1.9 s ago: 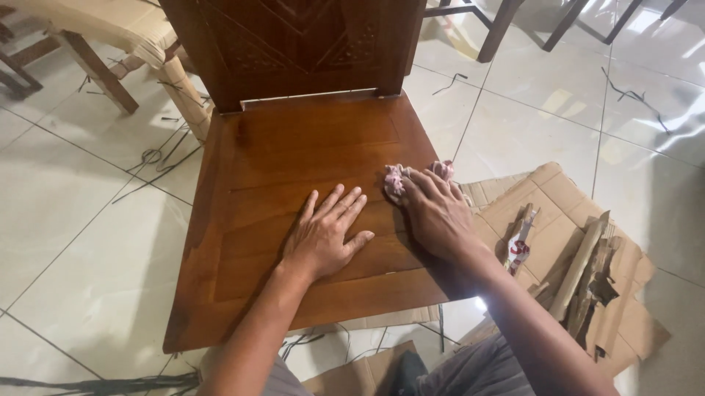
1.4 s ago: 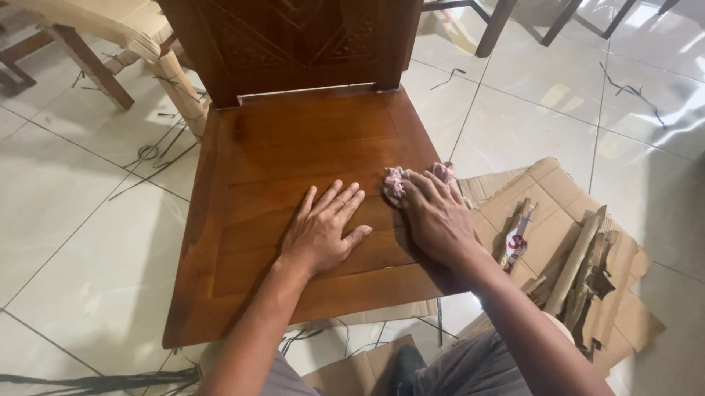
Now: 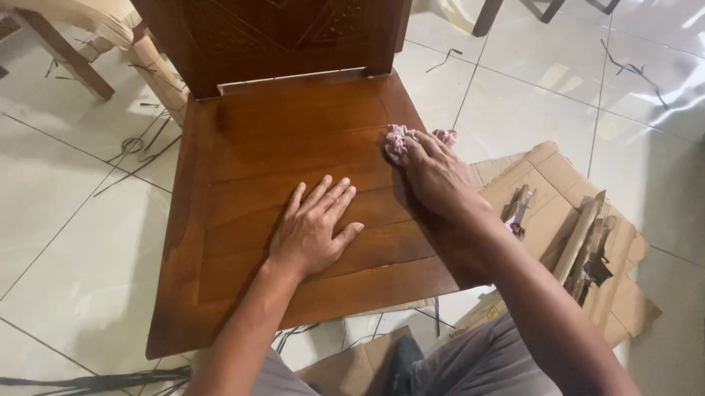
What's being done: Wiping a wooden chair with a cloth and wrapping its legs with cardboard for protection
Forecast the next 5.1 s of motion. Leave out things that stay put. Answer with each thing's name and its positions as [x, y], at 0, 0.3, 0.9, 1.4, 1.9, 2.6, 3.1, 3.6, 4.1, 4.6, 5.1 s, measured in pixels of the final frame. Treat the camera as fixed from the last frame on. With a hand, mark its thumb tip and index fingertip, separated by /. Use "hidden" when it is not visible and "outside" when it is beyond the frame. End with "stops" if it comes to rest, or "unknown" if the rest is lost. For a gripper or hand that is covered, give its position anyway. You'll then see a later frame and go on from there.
pink patterned cloth: [405, 141] [392, 102] [410, 175] [449, 261] [459, 260] [453, 230] [455, 231] [467, 253] [468, 263] [422, 235] [404, 178]
right hand: [403, 158]/[404, 138] [391, 119]/[393, 100] [415, 196]/[411, 174] [453, 285]/[453, 252] [456, 283]/[461, 256] [449, 249]/[452, 224] [453, 253]/[456, 228] [467, 277]/[472, 249] [468, 293]/[475, 256] [416, 256]/[420, 230] [397, 200]/[403, 171]

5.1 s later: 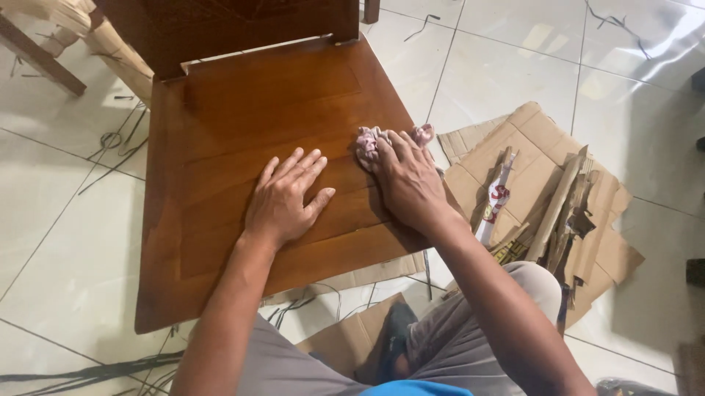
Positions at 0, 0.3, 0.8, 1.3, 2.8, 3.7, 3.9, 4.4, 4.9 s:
pink patterned cloth: [377, 144] [375, 197] [334, 154] [363, 170] [266, 161] [194, 224] [153, 248] [254, 254] [405, 207]
left hand: [331, 193]/[326, 160] [328, 195]/[324, 160] [317, 170]/[309, 136] [319, 180]/[316, 156] [190, 279]/[165, 250] [155, 287]/[130, 254] [103, 312]/[80, 266] [246, 291]/[225, 250] [360, 276]/[340, 221]
right hand: [372, 167]/[376, 138] [376, 222]/[374, 192] [328, 179]/[332, 150] [366, 192]/[364, 166] [272, 184]/[269, 157] [207, 255]/[193, 219] [140, 309]/[130, 283] [241, 313]/[233, 295] [407, 229]/[403, 202]

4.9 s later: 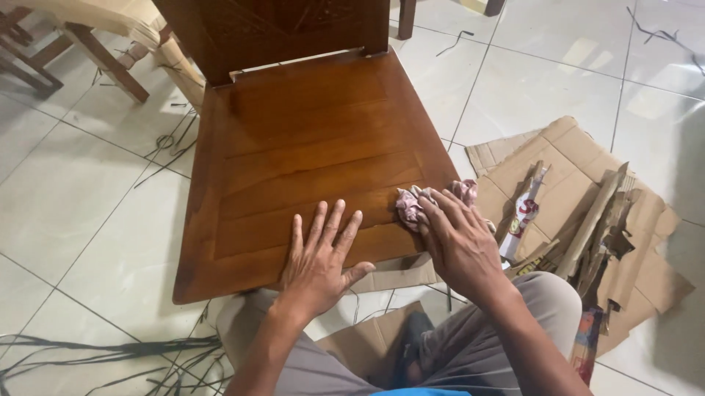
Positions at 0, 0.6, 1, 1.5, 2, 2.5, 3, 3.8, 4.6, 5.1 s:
pink patterned cloth: [421, 204] [404, 192] [429, 169] [413, 188] [411, 212] [393, 209] [379, 201] [402, 201] [474, 281] [472, 318]
left hand: [374, 269]/[359, 216] [374, 270]/[355, 216] [376, 271]/[356, 216] [376, 270]/[356, 215] [372, 269]/[355, 216] [375, 270]/[354, 217] [374, 268]/[349, 221] [357, 269]/[339, 219] [352, 256]/[330, 213] [348, 257]/[327, 216]
right hand: [422, 225]/[419, 199] [399, 219]/[400, 186] [422, 192]/[427, 163] [413, 215]/[415, 185] [411, 244]/[410, 213] [396, 247]/[395, 215] [372, 238]/[375, 203] [396, 228]/[394, 208] [470, 291]/[474, 280] [468, 296]/[473, 281]

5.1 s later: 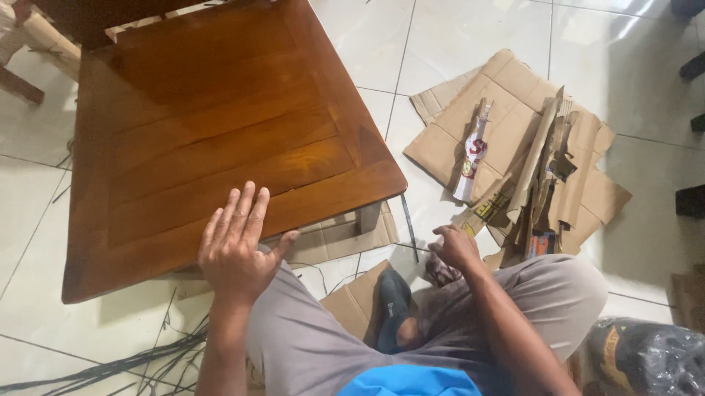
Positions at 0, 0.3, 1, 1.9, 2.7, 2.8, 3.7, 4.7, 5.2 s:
brown wooden chair: [218, 114] [218, 114] [218, 114] [167, 98] [169, 110] [171, 109] [217, 90] stops
long curved cardboard strip: [535, 154] [535, 154] [535, 154] [535, 154] [535, 154] [535, 154] [535, 154] [535, 154] [549, 146]
left hand: [297, 232]/[266, 193] [273, 235]/[251, 200] [169, 246]/[165, 214] [221, 210]/[150, 232] [198, 216]/[117, 247] [193, 218]/[118, 248] [100, 184]/[53, 145] [327, 202]/[328, 199] [395, 229]/[401, 223]
right hand: [431, 247]/[434, 232] [378, 214]/[389, 181] [360, 208]/[353, 196] [313, 112]/[304, 120] [285, 106]/[286, 125] [284, 107]/[286, 126] [300, 145]/[276, 151] [455, 203]/[455, 201] [506, 197]/[508, 194]

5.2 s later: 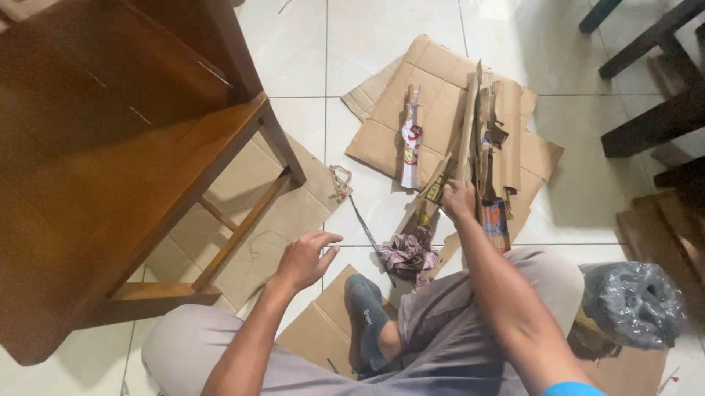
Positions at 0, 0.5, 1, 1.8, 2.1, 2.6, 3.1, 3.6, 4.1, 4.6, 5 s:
brown wooden chair: [105, 143] [105, 143] [105, 143] [105, 143] [105, 143] [107, 153] [118, 148] [99, 157] [64, 178] [48, 213] outside
long curved cardboard strip: [469, 130] [437, 139] [304, 199] [320, 176] [324, 135] [287, 151] [280, 149] [272, 156] [249, 185] [252, 220] [250, 223]
left hand: [334, 248]/[340, 241] [334, 240]/[340, 230] [318, 218]/[292, 215] [326, 246]/[307, 230] [264, 218]/[231, 203] [151, 254]/[133, 254] [182, 288]/[177, 291] [156, 315]/[139, 326] [113, 301]/[75, 322] [109, 298]/[69, 316] [276, 228]/[254, 217]
right hand: [445, 186]/[448, 182] [411, 192]/[408, 186] [339, 289]/[323, 287] [316, 210]/[327, 180] [324, 162]/[329, 135] [291, 166]/[296, 140] [269, 159]/[281, 140] [268, 161]/[277, 148] [244, 190]/[256, 172] [247, 224]/[258, 198] [270, 235]/[259, 210]

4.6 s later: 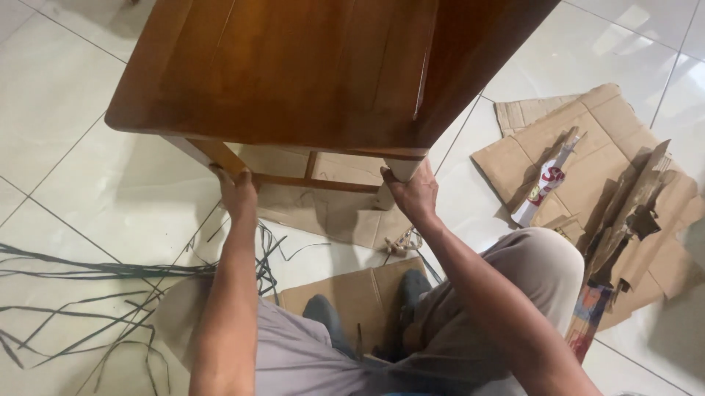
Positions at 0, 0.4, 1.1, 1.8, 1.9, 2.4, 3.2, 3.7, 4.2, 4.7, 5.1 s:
brown wooden chair: [303, 77] [314, 88] stops
long curved cardboard strip: [399, 173] [398, 174] [397, 177] [400, 178] [400, 177] [405, 176] [399, 175] [388, 190] [385, 193] [391, 190] [390, 190]
black plastic tie strip: [432, 270] [432, 270] [426, 265] [452, 201] [455, 195] [470, 191] [443, 194] [447, 200] [392, 170] [393, 157] [391, 154]
left hand: [244, 169]/[210, 166] [411, 191]/[392, 171] [415, 193]/[398, 182] [421, 178]/[404, 201] [423, 181]/[404, 179] [416, 190]/[403, 170] [399, 190]/[393, 160] [372, 173]/[373, 168] [373, 182]/[370, 172] [367, 176]/[365, 163] [369, 180]/[364, 178]
right hand: [384, 173]/[403, 156] [395, 193]/[399, 167] [427, 274]/[438, 268] [448, 193]/[449, 192] [450, 185]/[452, 187] [421, 167]/[416, 150] [384, 182]/[392, 160] [387, 181]/[396, 162] [381, 182]/[392, 163] [383, 179]/[401, 162] [382, 178]/[402, 164]

